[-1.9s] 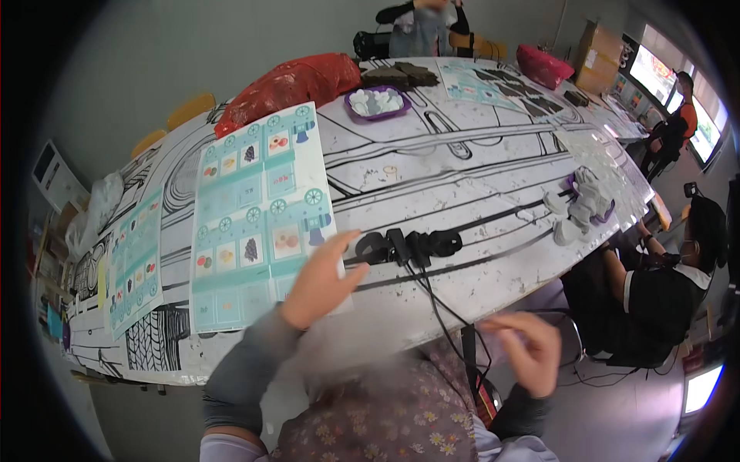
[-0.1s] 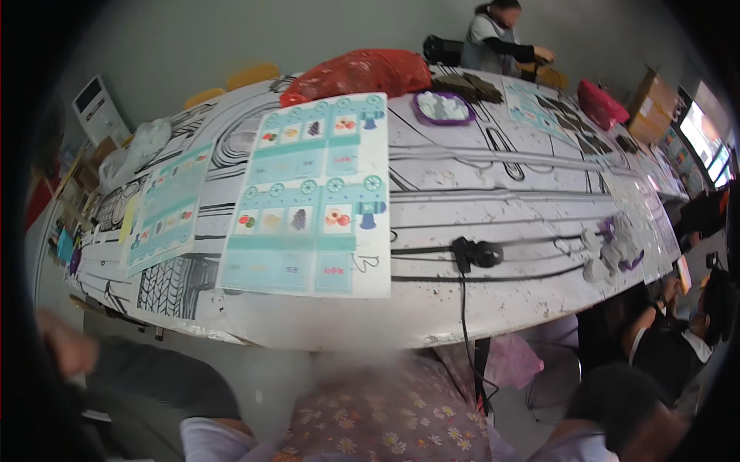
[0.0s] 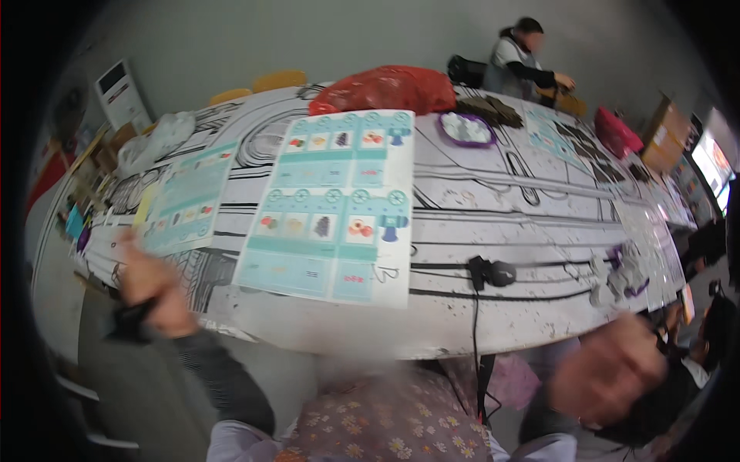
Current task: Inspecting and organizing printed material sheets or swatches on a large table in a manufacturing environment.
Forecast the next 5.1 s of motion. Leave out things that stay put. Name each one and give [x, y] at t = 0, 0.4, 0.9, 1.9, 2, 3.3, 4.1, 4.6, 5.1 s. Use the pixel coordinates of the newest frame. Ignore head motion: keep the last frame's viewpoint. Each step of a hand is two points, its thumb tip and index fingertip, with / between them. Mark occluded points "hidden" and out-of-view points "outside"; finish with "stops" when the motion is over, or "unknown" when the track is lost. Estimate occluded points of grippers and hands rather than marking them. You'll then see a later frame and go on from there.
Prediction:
black wired camera with strap: [131, 321] [300, 309] [363, 293] [341, 311] [340, 311] [319, 304] [323, 280] [317, 289] [321, 312]
left hand: [130, 254]/[125, 244] [347, 277]/[356, 275] [372, 316]/[396, 325] [343, 308]/[355, 303] [343, 308]/[355, 301] [387, 194]/[381, 167] [443, 231]/[452, 222] [420, 193]/[417, 179] [372, 169]/[366, 163]
right hand: [610, 393]/[617, 376] [339, 328]/[341, 299] [351, 297]/[369, 290] [354, 337]/[351, 319] [355, 337]/[352, 321] [333, 323]/[338, 322] [324, 296]/[337, 300] [313, 297]/[327, 301] [353, 268]/[363, 260]

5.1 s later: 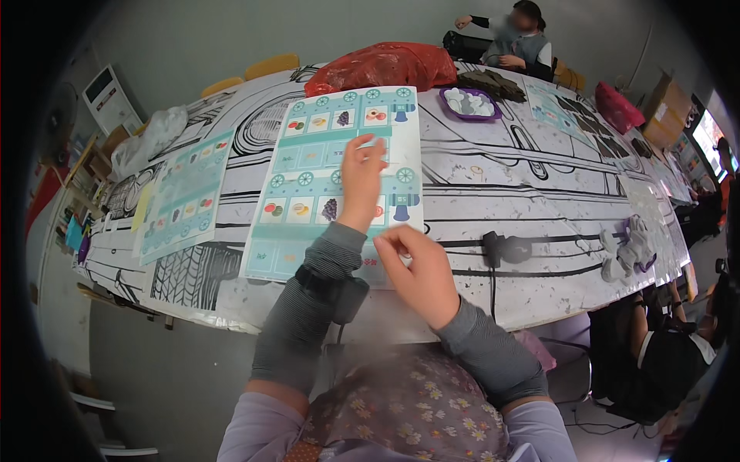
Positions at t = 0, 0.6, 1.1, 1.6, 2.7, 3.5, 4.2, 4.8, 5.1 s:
black wired camera with strap: [341, 296] [351, 301] [365, 305] [380, 310] [371, 358] [357, 321] [360, 341] [367, 376] [371, 394]
black wired camera with strap: [504, 249] [504, 249] [507, 248] [510, 248] [506, 301] [481, 328] [529, 274] [532, 302] [524, 284]
left hand: [391, 145]/[383, 138] [376, 158]/[371, 145] [496, 244]/[499, 226] [505, 265]/[502, 250] [500, 309]/[500, 302] [512, 295]/[512, 278] [496, 292]/[499, 252] [472, 283]/[474, 259] [506, 282]/[498, 251]
right hand: [377, 249]/[386, 240] [359, 312]/[373, 325] [526, 263]/[523, 253] [508, 249]/[513, 221] [490, 210]/[512, 190] [393, 358]/[391, 353] [430, 170]/[431, 170] [528, 114]/[521, 123] [475, 122]/[476, 136]

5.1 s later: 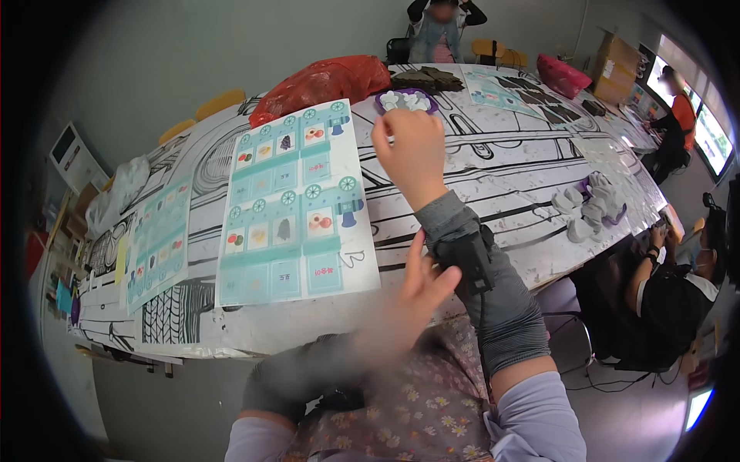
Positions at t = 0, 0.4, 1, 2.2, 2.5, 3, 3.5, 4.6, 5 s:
black wired camera with strap: [338, 393] hidden hidden [311, 344] [306, 333] [291, 337] [241, 348] [244, 348] hidden
black wired camera with strap: [467, 261] [429, 272] [434, 278] [465, 296] [464, 298] [465, 300] [462, 306] [458, 304] [450, 304]
left hand: [443, 262]/[434, 235] [437, 283]/[433, 247] [435, 273]/[448, 275] [359, 232]/[359, 223] [367, 240]/[371, 231] [273, 208]/[275, 198] [224, 257]/[211, 249] [242, 258]/[233, 243] [239, 259]/[231, 242]
right hand: [383, 120]/[387, 132] [404, 110]/[405, 119] [422, 118]/[420, 141] [389, 228]/[390, 230] [386, 231]/[383, 230] [387, 228]/[380, 225] [376, 240]/[370, 232] [375, 247]/[365, 239] [372, 240]/[365, 237]

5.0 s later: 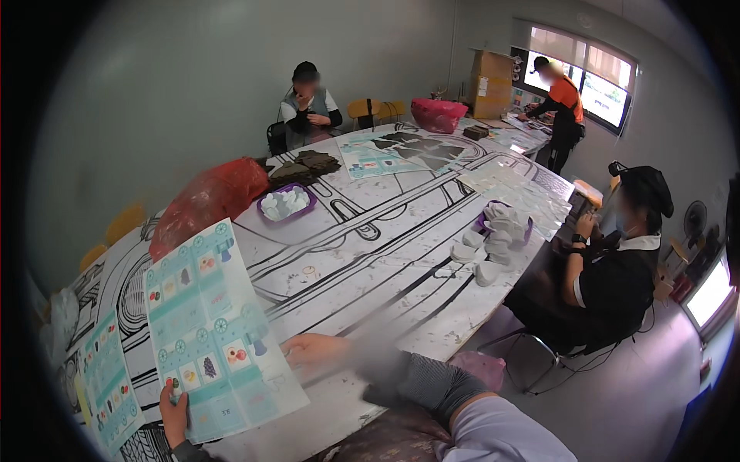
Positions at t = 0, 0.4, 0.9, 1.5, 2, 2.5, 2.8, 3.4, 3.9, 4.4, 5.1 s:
right hand: [288, 359]/[282, 355] [289, 356]/[281, 352] [289, 357]/[282, 354] [286, 358]/[282, 355] [286, 358]/[280, 357] [290, 359]/[280, 356] [296, 362]/[289, 365] stops

